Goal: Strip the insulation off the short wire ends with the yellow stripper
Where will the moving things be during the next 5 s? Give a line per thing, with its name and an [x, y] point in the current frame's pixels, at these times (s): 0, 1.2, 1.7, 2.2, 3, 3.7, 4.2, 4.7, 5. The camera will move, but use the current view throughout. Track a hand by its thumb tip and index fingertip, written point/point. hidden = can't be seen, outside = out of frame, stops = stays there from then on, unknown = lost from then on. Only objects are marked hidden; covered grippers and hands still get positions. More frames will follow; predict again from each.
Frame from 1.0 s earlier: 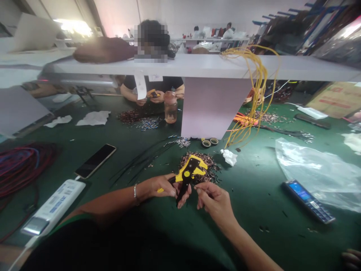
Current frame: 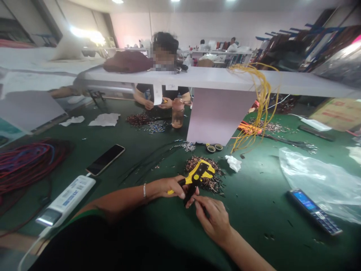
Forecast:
yellow and black wire stripper: [195, 178] [194, 175] [194, 176] [192, 172] [189, 166] [191, 169] stops
thin black wire: [193, 196] [191, 201] [192, 200] [191, 197] [206, 180] [205, 176] stops
left hand: [183, 199]/[195, 194] [185, 190]/[194, 194] [181, 197]/[193, 195] unknown
right hand: [199, 204]/[192, 200] [196, 208]/[189, 201] [196, 205]/[188, 200] [195, 201]/[186, 199] [207, 181]/[208, 180] [207, 180]/[203, 178] [206, 180]/[203, 179] [206, 179]/[199, 179] [207, 180]/[202, 178]

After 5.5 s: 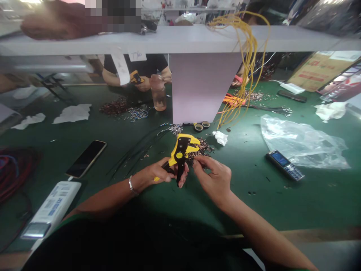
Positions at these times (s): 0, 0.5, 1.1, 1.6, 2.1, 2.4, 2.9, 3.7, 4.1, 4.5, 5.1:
yellow and black wire stripper: [179, 156] [177, 153] [177, 155] [179, 159] [180, 160] [179, 159] [180, 158] [184, 158] [176, 147] [171, 141] [169, 141]
thin black wire: [193, 158] [194, 157] [201, 152] [201, 154] [202, 154] [202, 154] [203, 153] [205, 151] [204, 151] [192, 159] [188, 162]
left hand: [170, 182]/[186, 172] [167, 179]/[185, 172] [166, 180]/[185, 175] [168, 184]/[186, 179] [170, 185]/[185, 179] [173, 184]/[184, 180] [177, 182]/[184, 179] [178, 183]/[183, 177] [169, 173]/[183, 165] [165, 167]/[181, 154] [166, 169]/[180, 158]
right hand: [197, 161]/[190, 162] [196, 160]/[193, 160] [203, 154]/[204, 154] [202, 157]/[202, 156] [204, 157]/[201, 158] [204, 156]/[202, 157] [204, 155]/[203, 155] [204, 153]/[204, 153] [206, 152]/[206, 153] [193, 160]/[194, 161] [189, 163]/[190, 163]

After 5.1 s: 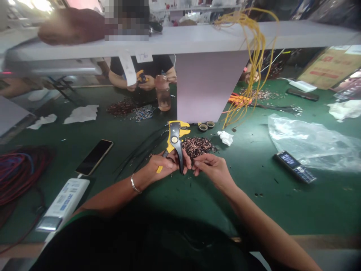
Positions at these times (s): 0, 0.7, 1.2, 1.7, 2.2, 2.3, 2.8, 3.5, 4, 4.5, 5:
yellow and black wire stripper: [174, 141] [173, 141] [177, 146] [176, 145] [174, 144] [173, 144] [172, 145] [174, 145] [176, 146] [180, 151] [180, 152]
thin black wire: [193, 161] [194, 161] [203, 155] [193, 164] [191, 166] [190, 166] [190, 167] [193, 164] [203, 160] [207, 154] [199, 157]
left hand: [171, 167]/[184, 157] [172, 170]/[184, 159] [174, 175]/[184, 163] [173, 174]/[187, 163] [172, 174]/[184, 164] [172, 173]/[183, 164] [172, 175]/[184, 165] [174, 173]/[186, 163] [174, 173]/[188, 159] [173, 182]/[192, 164] [171, 181]/[187, 167]
right hand: [193, 163]/[195, 163] [195, 162]/[196, 161] [205, 156]/[206, 156] [194, 165]/[195, 166] [191, 166]/[191, 167] [191, 166]/[191, 166] [190, 168]/[191, 167] [193, 164]/[194, 166] [204, 156]/[204, 159] [209, 156]/[207, 156] [203, 157]/[200, 160]

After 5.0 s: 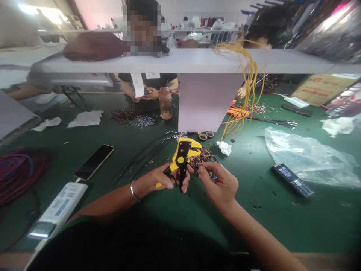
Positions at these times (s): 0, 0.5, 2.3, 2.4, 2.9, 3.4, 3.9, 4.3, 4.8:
yellow and black wire stripper: [180, 160] [181, 161] [189, 161] [189, 161] [188, 161] [185, 161] [178, 153] [176, 153] [175, 152]
black keypad phone: [293, 180] [293, 180] [294, 178] [294, 178] [283, 175] [278, 176] [272, 176] stops
thin black wire: [199, 166] [197, 165] hidden hidden hidden hidden [198, 174] [193, 176] [192, 176]
left hand: [171, 188]/[187, 175] [171, 190]/[187, 177] [183, 180]/[197, 171] [183, 180]/[197, 171] [183, 180]/[196, 171] [181, 182]/[194, 170] [176, 176]/[187, 165] stops
right hand: [202, 166]/[200, 169] [202, 165]/[198, 169] [320, 177]/[314, 179] [318, 177]/[313, 179] [296, 175]/[293, 176] unknown

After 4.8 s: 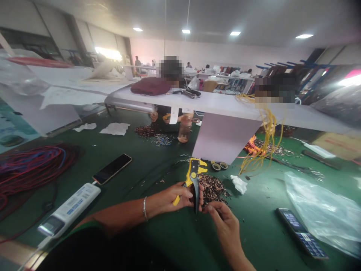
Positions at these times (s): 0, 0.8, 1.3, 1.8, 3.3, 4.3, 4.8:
yellow and black wire stripper: [193, 175] [196, 179] [198, 184] [198, 187] [197, 190] [197, 189] [198, 192]
thin black wire: [206, 205] [213, 205] [218, 197] [222, 193] [214, 199] stops
left hand: [192, 197]/[202, 192] [194, 203]/[204, 195] [191, 210]/[207, 199] [190, 214]/[207, 203] [187, 214]/[200, 208] [191, 213]/[204, 208] [192, 216]/[205, 210]
right hand: [209, 205]/[207, 210] [213, 203]/[212, 208] [220, 201]/[217, 203] [225, 196]/[221, 197] [217, 201]/[214, 203] [220, 202]/[218, 203] [219, 202]/[215, 203]

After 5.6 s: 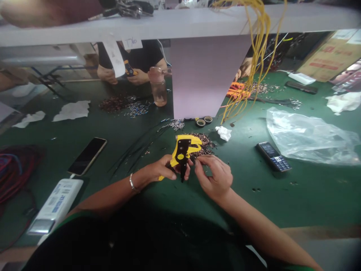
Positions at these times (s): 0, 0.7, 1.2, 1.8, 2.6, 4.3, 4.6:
yellow and black wire stripper: [180, 157] [184, 159] [184, 164] [185, 167] [182, 163] [185, 159] [184, 158]
thin black wire: [196, 158] [193, 159] [199, 175] [199, 171] [199, 165] [196, 133] [184, 119]
left hand: [176, 181]/[190, 167] [182, 181]/[188, 171] [179, 173]/[190, 156] [178, 171]/[186, 156] [178, 170]/[183, 160] [181, 177]/[189, 177] [180, 177]/[188, 175]
right hand: [198, 161]/[194, 163] [195, 162]/[192, 164] [196, 165]/[193, 164] [190, 168]/[195, 161] [189, 163]/[192, 164] [197, 134]/[196, 135] [187, 120]/[186, 120]

